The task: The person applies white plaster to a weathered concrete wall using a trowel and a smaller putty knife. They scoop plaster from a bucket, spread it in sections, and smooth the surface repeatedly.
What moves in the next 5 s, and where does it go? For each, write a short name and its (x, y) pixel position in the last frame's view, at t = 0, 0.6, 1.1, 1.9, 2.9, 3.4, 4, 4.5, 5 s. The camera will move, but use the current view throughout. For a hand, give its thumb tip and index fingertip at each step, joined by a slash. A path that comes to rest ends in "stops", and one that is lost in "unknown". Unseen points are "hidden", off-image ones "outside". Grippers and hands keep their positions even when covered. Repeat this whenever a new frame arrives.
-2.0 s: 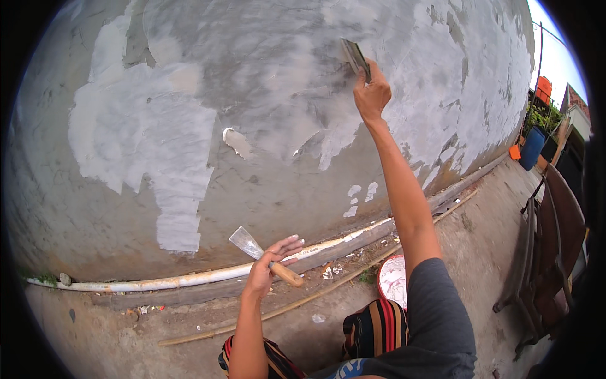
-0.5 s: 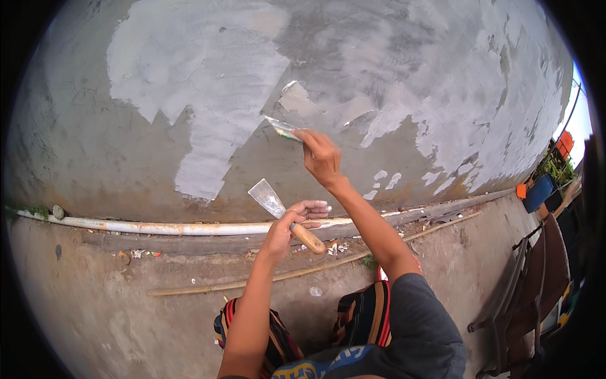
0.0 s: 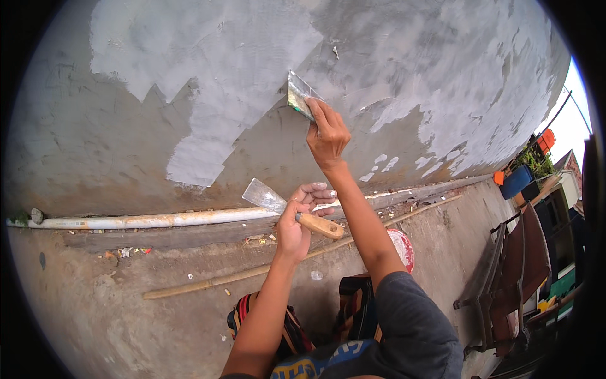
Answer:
wide metal plastering blade with green edge: (302, 96) (300, 82) (374, 47) (307, 116) outside outside outside outside outside
putty knife with wooden handle: (292, 211) (279, 218) (271, 220) (268, 220) (268, 215) (266, 210) (264, 213) (269, 213) (268, 217)
left hand: (306, 206)/(322, 186) (289, 206)/(301, 193) (284, 210)/(295, 194) (281, 208)/(292, 193) (280, 207)/(289, 192) (279, 204)/(287, 190) (276, 204)/(286, 189) (282, 205)/(293, 189) (281, 209)/(293, 192)
right hand: (319, 117)/(311, 99) (308, 107)/(302, 82) (379, 60)/(381, 49) (330, 121)/(321, 108) outside outside outside outside outside

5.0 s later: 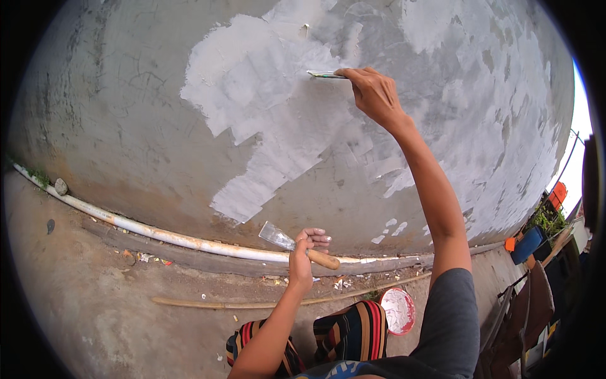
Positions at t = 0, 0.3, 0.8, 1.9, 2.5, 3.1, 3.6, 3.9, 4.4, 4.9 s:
wide metal plastering blade with green edge: (328, 75) outside (349, 29) (345, 32) (364, 27) (402, 0) (394, 29) (420, 9) (359, 67) (423, 26)
putty knife with wooden handle: (298, 247) (300, 246) (297, 248) (312, 250) (307, 251) (311, 248) (313, 252) (313, 250) (324, 250) (321, 251)
left hand: (310, 243)/(321, 232) (312, 240)/(321, 231) (312, 243)/(320, 233) (325, 247)/(336, 237) (321, 246)/(332, 236) (321, 244)/(332, 237) (324, 247)/(336, 239) (325, 247)/(335, 238) (336, 246)/(347, 239) (332, 244)/(345, 239)
right hand: (357, 77)/(342, 66) (400, 11)/outside (366, 48)/(349, 29) (378, 36)/(358, 24) (380, 45)/(367, 28) (412, 10)/outside (410, 44)/(403, 30) (437, 23)/(431, 8) (370, 84)/(361, 68) (435, 42)/(430, 26)

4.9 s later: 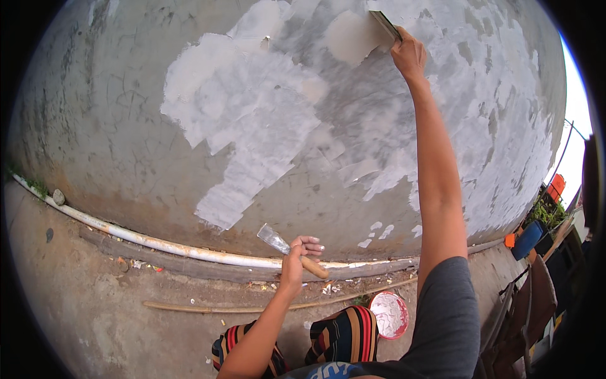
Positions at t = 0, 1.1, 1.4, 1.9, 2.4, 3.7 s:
wide metal plastering blade with green edge: (385, 26) (287, 77) (323, 32) (323, 34) (307, 87) (389, 20)
right hand: (399, 40)/(393, 24) (303, 89)/(289, 76) (336, 53)/(328, 34) (347, 54)/(331, 37) (329, 97)/(307, 87) (388, 14)/(382, 6)

